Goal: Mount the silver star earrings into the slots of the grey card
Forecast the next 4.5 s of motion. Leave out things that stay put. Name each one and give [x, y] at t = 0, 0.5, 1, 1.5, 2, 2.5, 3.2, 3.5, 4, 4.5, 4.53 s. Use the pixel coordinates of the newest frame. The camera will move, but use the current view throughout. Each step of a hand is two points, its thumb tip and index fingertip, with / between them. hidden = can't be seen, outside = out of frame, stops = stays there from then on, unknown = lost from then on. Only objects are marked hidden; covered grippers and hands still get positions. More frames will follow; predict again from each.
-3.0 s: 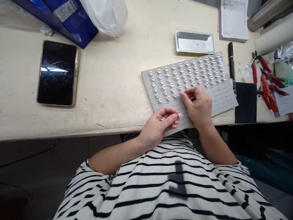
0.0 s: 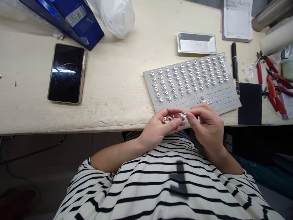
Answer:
bunch of silver star earrings: [168, 119] [161, 123] [153, 123] [146, 124] [157, 126] [163, 128] [168, 122] [170, 123] [164, 118] stops
silver star earring: [184, 116] [177, 119] [167, 105] [161, 105] stops
left hand: [183, 118]/[182, 113] [180, 123]/[175, 124] [153, 116]/[158, 113] [148, 116]/[154, 106] [160, 116]/[166, 109] [166, 116]/[173, 110] [175, 122]/[177, 115] [172, 116]/[178, 114] [176, 114]/[175, 114] [177, 118]/[178, 114] [176, 118]/[178, 115]
right hand: [186, 115]/[183, 116] [181, 123]/[181, 111] [171, 110]/[166, 109] [167, 109]/[162, 107] [162, 125]/[159, 124] [171, 124]/[167, 123] [183, 119]/[181, 120] [184, 116]/[181, 117] [177, 120]/[178, 113] [177, 120]/[179, 109] [176, 120]/[178, 110]

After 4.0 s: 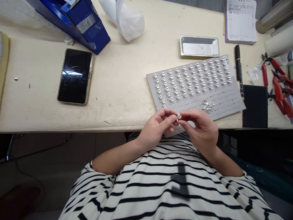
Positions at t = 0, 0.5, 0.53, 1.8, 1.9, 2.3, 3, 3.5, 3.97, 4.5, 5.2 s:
bunch of silver star earrings: [166, 119] [167, 120] [167, 120] [163, 121] [163, 122] [158, 121] [160, 124] [161, 124] [165, 127] [166, 125] [168, 128]
silver star earring: [179, 117] [179, 117] [179, 116] [179, 119] [179, 120] [173, 116] [172, 105] stops
silver star earring: hidden hidden hidden hidden hidden hidden hidden hidden [178, 118] [180, 124] [180, 102]
left hand: [178, 115]/[178, 116] [179, 119]/[180, 116] [179, 119]/[180, 117] [178, 121]/[176, 122] [178, 123]/[176, 124] [172, 121]/[172, 118] [162, 117]/[169, 113] [166, 117]/[169, 115] [172, 119]/[177, 117] [182, 124]/[179, 125] [175, 120]/[179, 116]
right hand: [179, 122]/[180, 115] [179, 122]/[181, 111] [178, 122]/[180, 112] [182, 123]/[181, 118] [180, 124]/[179, 122] [175, 120]/[175, 119] [175, 108]/[174, 110] [179, 112]/[175, 107] [180, 122]/[179, 119] [183, 126]/[180, 120] [181, 104]/[181, 103]

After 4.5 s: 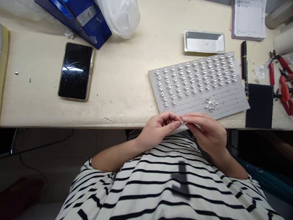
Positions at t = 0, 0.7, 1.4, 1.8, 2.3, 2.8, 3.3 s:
bunch of silver star earrings: [168, 123] [170, 126] [175, 125] [178, 124] [181, 122] [178, 121] [182, 121]
silver star earring: [182, 122] [182, 100] stops
silver star earring: hidden hidden [179, 123] [186, 122] [196, 124] [193, 101] [191, 98]
left hand: [184, 122]/[181, 124] [177, 118]/[182, 114] [184, 119]/[182, 120] [187, 119]/[182, 122] [196, 124]/[192, 125] [191, 123]/[189, 120] [194, 122]/[192, 123]
right hand: [185, 125]/[183, 118] [184, 102]/[183, 102] [190, 118]/[191, 114] [185, 126]/[190, 119] [195, 128]/[198, 122] [195, 103]/[192, 100] [191, 102]/[191, 100]

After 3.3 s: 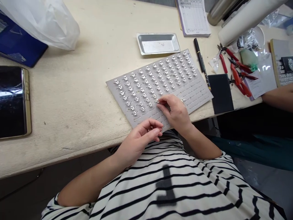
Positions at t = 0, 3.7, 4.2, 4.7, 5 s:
black rectangular pad: [221, 94] [219, 94] [223, 88] [238, 69] [238, 68]
right hand: [159, 105]/[158, 103] [211, 105]/[229, 94] [220, 98]/[244, 89] [231, 80]/[240, 72] [209, 92]/[208, 87]

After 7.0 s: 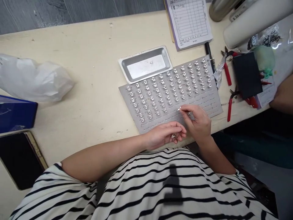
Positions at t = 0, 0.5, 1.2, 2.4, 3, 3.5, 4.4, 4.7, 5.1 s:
silver star earring: [179, 109] [171, 107] stops
silver star earring: hidden hidden hidden [210, 105] [210, 100] [205, 91] stops
silver star earring: hidden hidden hidden [205, 98] [205, 98] [205, 98] [205, 98] [203, 99] [215, 93]
right hand: [182, 111]/[180, 111] [173, 111]/[171, 111] [191, 114]/[190, 110] [214, 106]/[211, 103] [211, 102]/[212, 99] [206, 94]/[206, 91] [211, 97]/[210, 94] [202, 104]/[201, 101] [213, 97]/[211, 94]

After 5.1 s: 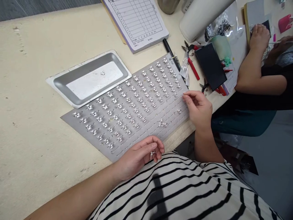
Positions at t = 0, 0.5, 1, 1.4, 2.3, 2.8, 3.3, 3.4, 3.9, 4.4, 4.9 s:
silver star earring: [184, 95] [184, 88] [185, 89] [182, 88] stops
silver star earring: [179, 111] [179, 111] [179, 111] [179, 111] [179, 111] [179, 111] [170, 99] stops
silver star earring: hidden hidden hidden hidden hidden hidden hidden hidden hidden [160, 122] [168, 110]
right hand: [185, 97]/[182, 95] [185, 90]/[184, 89] [187, 91]/[184, 91] [185, 90]/[181, 89] [192, 94]/[188, 93] [181, 112]/[178, 110] [171, 101]/[171, 101] [171, 101]/[170, 102] [174, 107]/[173, 105] [164, 121]/[161, 121] [166, 112]/[166, 109]

